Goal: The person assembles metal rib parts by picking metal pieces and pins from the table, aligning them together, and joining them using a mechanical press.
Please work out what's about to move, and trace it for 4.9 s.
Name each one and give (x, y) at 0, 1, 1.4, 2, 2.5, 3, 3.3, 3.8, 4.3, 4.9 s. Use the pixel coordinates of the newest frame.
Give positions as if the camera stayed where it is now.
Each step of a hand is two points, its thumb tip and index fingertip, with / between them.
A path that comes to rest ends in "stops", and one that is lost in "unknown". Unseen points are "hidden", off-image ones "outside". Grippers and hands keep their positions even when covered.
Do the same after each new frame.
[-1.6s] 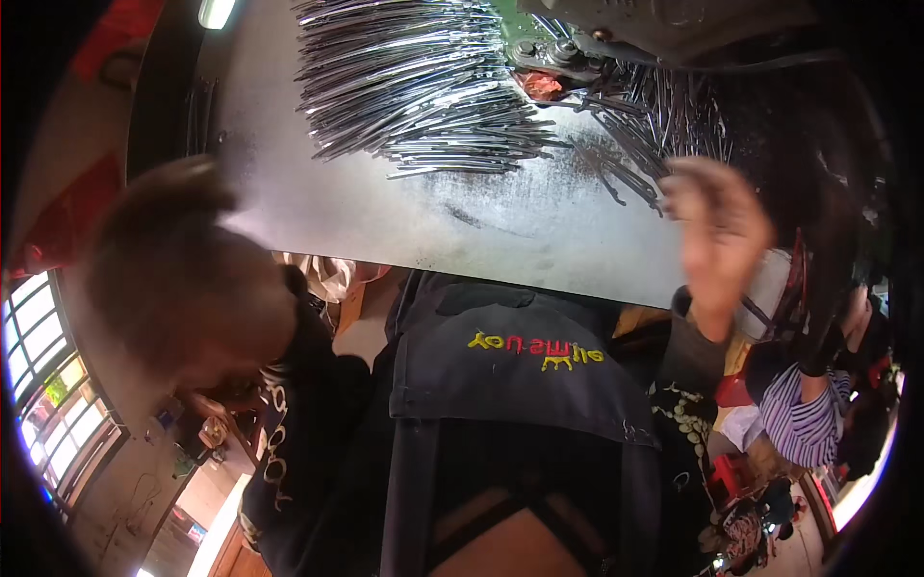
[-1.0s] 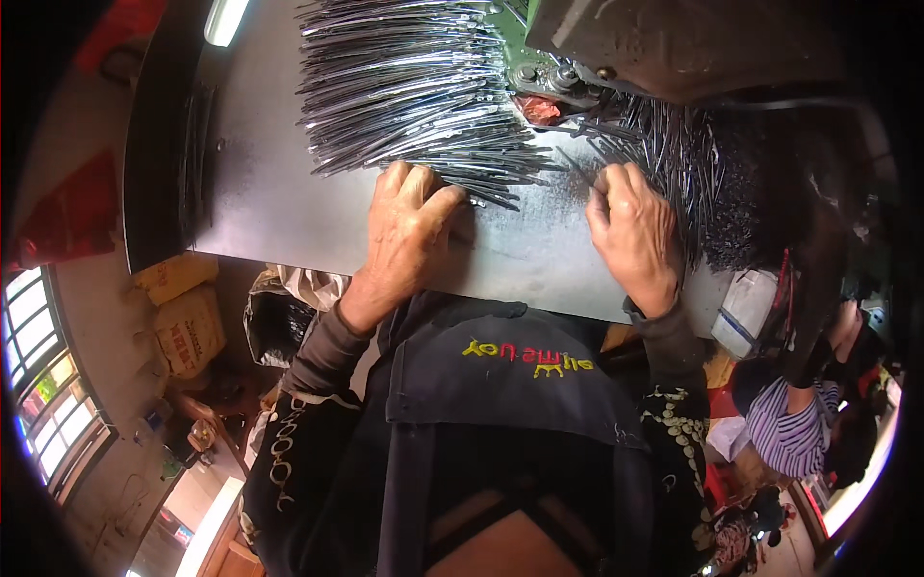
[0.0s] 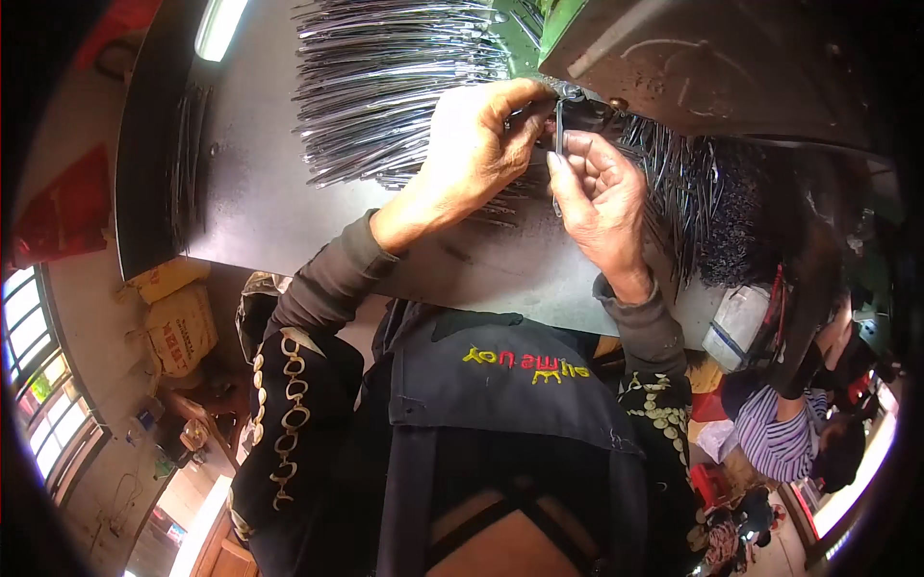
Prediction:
short metal link piece: (559, 147) (572, 131) (581, 146) (553, 269) (531, 218) (554, 212) (568, 203) (578, 148) (571, 135) (587, 124)
long hinged metal rib: hidden hidden hidden hidden hidden hidden (451, 56) (469, 155) (487, 160) (504, 150)
right hand: (551, 159)/(550, 145) (564, 133)/(561, 132) (570, 115)/(553, 126) (533, 187)/(516, 205) (533, 193)/(513, 206) (560, 188)/(542, 165) (594, 208)/(590, 200) (567, 169)/(573, 183) (559, 146)/(562, 156) (576, 131)/(577, 147)

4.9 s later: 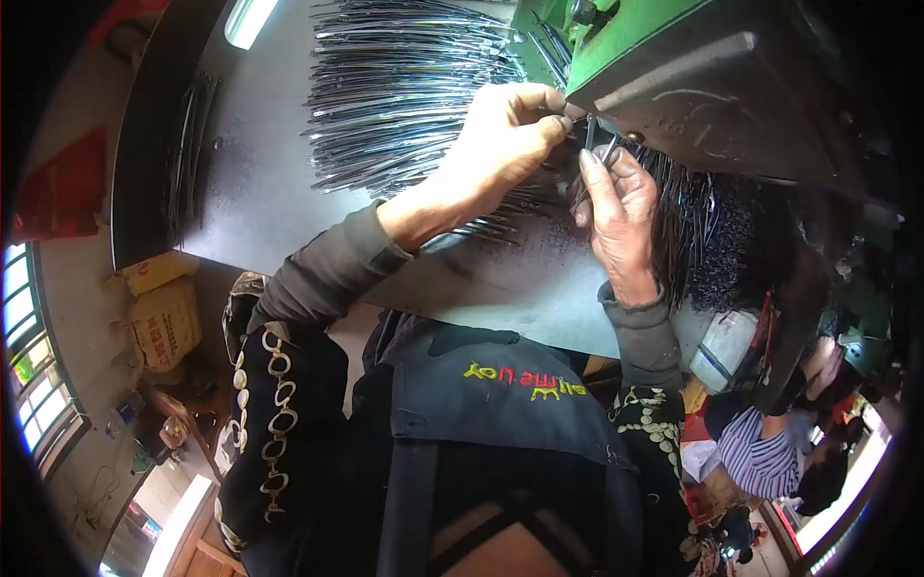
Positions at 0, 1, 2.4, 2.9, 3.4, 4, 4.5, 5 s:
short metal link piece: (595, 150) (593, 178) (602, 167) (604, 193) (569, 213) (546, 170) hidden hidden
long hinged metal rib: (513, 170) (548, 226) (552, 211) (550, 221) (502, 200) (506, 168) (549, 110) (555, 106)
left hand: (565, 128)/(579, 127) (569, 128)/(564, 141) (580, 119)/(573, 128) (578, 124)/(569, 133) (501, 181)/(506, 206) (495, 182)/(494, 198) (522, 98)/(537, 104) (514, 83)/(532, 90)
right hand: (584, 156)/(583, 171) (567, 181)/(559, 195) (575, 164)/(568, 178) (593, 174)/(583, 182) (627, 208)/(574, 209) (588, 138)/(543, 134) (676, 155)/(643, 135) (680, 158)/(645, 127)

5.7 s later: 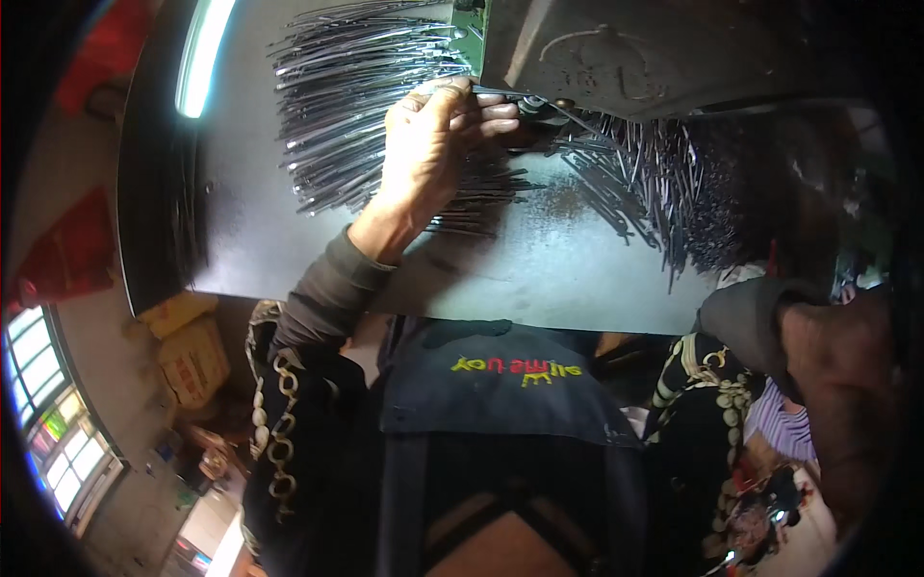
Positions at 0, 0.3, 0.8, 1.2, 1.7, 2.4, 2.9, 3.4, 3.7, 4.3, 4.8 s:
long hinged metal rib: (513, 95) (512, 101) (524, 112) (534, 122) (547, 134) (480, 219) (484, 210) (474, 222) (471, 222) (473, 211) (498, 220)
thin metal wire: hidden hidden hidden hidden hidden (720, 163) (551, 151) (566, 239) (569, 235) (568, 148) (535, 239)
left hand: (467, 77)/(475, 104) (464, 77)/(468, 110) (452, 88)/(459, 103) (443, 82)/(463, 83) (494, 117)/(490, 106) (481, 147)/(482, 153) (523, 142)/(530, 137) (520, 143)/(522, 117) (518, 143)/(522, 117) (532, 126)/(545, 102) (546, 137)/(537, 114)
right hand: (737, 223)/(695, 215) (714, 200)/(683, 189) (755, 149)/(740, 132) (812, 165)/(809, 145) (759, 154)/(766, 134) (727, 157)/(731, 148) (560, 158)/(559, 146) (537, 138)/(532, 144) (541, 136)/(532, 141) (569, 113)/(563, 141) (534, 177)/(524, 218)

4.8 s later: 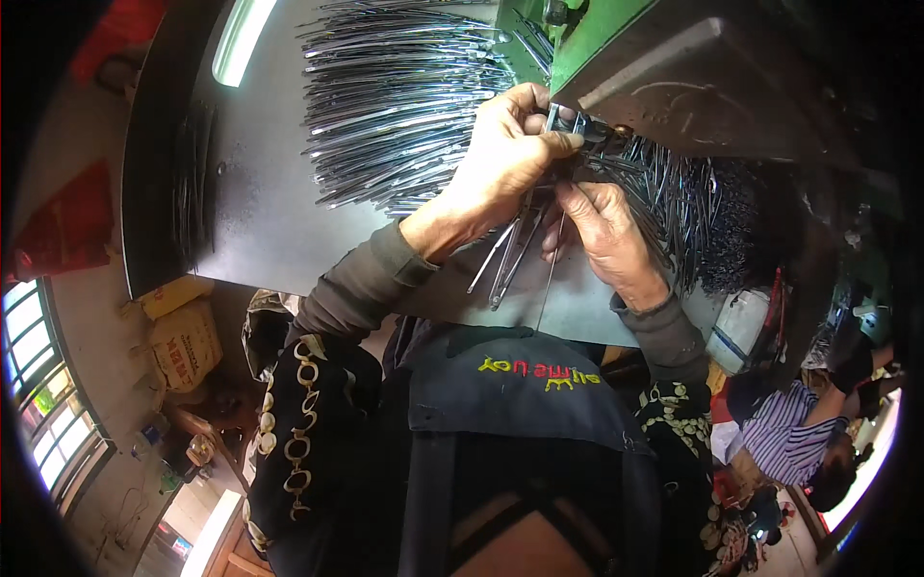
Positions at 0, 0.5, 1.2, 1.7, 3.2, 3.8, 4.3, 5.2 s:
short metal link piece: hidden hidden hidden (628, 200) (569, 155) (590, 170) (589, 168) (548, 283)
left hand: (577, 146)/(570, 122) (582, 130)/(574, 113) (579, 118)/(573, 109) (326, 148)/(321, 119) (549, 137)/(550, 125) (566, 129)/(557, 126) (559, 158)/(561, 138) (482, 102)/(478, 82)
right hand: (563, 184)/(548, 223) (569, 169)/(550, 205) (558, 173)/(532, 211) (624, 214)/(637, 201) (564, 160)/(568, 168) (584, 131)/(577, 143) (595, 129)/(578, 126) (578, 287)/(574, 279)

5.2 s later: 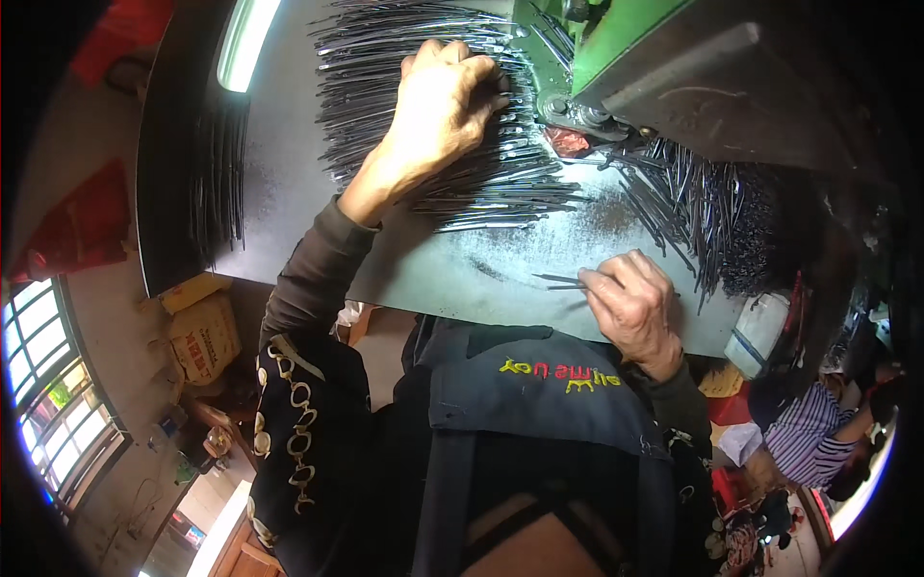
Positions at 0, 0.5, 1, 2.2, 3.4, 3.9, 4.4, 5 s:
short metal link piece: (566, 283) (609, 169) (602, 160) (612, 159) (620, 180) (622, 169) (622, 174) (602, 212)
long hinged metal rib: (484, 95) (492, 208) (502, 206) (518, 168) (563, 224) (560, 210) (592, 222) (538, 201)
left hand: (497, 98)/(492, 77) (569, 144)/(584, 128) (569, 142)/(580, 129) (577, 114)/(587, 113) (586, 122)/(591, 130) (589, 113)/(589, 118) (589, 118)/(588, 124) (536, 187)/(537, 191)
right hand: (597, 286)/(593, 279) (594, 185)/(596, 191) (587, 166)/(589, 172) (606, 139)/(599, 153) (592, 171)/(585, 189) (596, 157)/(590, 175) (607, 161)/(596, 178) (644, 197)/(595, 202)

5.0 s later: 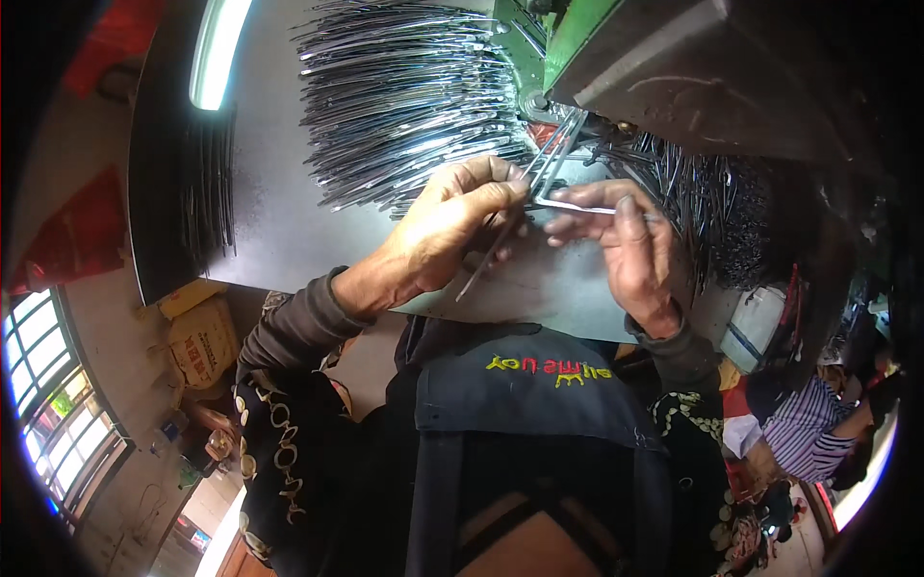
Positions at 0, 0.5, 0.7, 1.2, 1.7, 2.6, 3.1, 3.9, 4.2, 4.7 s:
short metal link piece: (589, 209) (545, 170) (543, 161) hidden hidden hidden hidden hidden hidden hidden
long hinged metal rib: (523, 199) (516, 164) (511, 161) (547, 103) (538, 97) (582, 141) (537, 219) (522, 219) (526, 221) (514, 200)
thin metal wire: hidden hidden hidden hidden hidden hidden hidden hidden (621, 154) (579, 148)
left hand: (520, 185)/(523, 189) (502, 173)/(498, 195) (502, 171)/(489, 200) (503, 87)/(526, 89) (504, 81)/(524, 84) (488, 100)/(505, 103) (518, 143)/(538, 142) (525, 148)/(534, 149) (540, 145)/(547, 148) (560, 143)/(564, 147)
right hand: (632, 193)/(582, 199) (586, 141)/(549, 141) (581, 132)/(537, 127) (673, 130)/(639, 106) (675, 137)/(642, 107) (669, 180)/(636, 156) (754, 210)/(763, 204) (760, 202)/(763, 192) (651, 185)/(642, 161) (589, 155)/(583, 137)

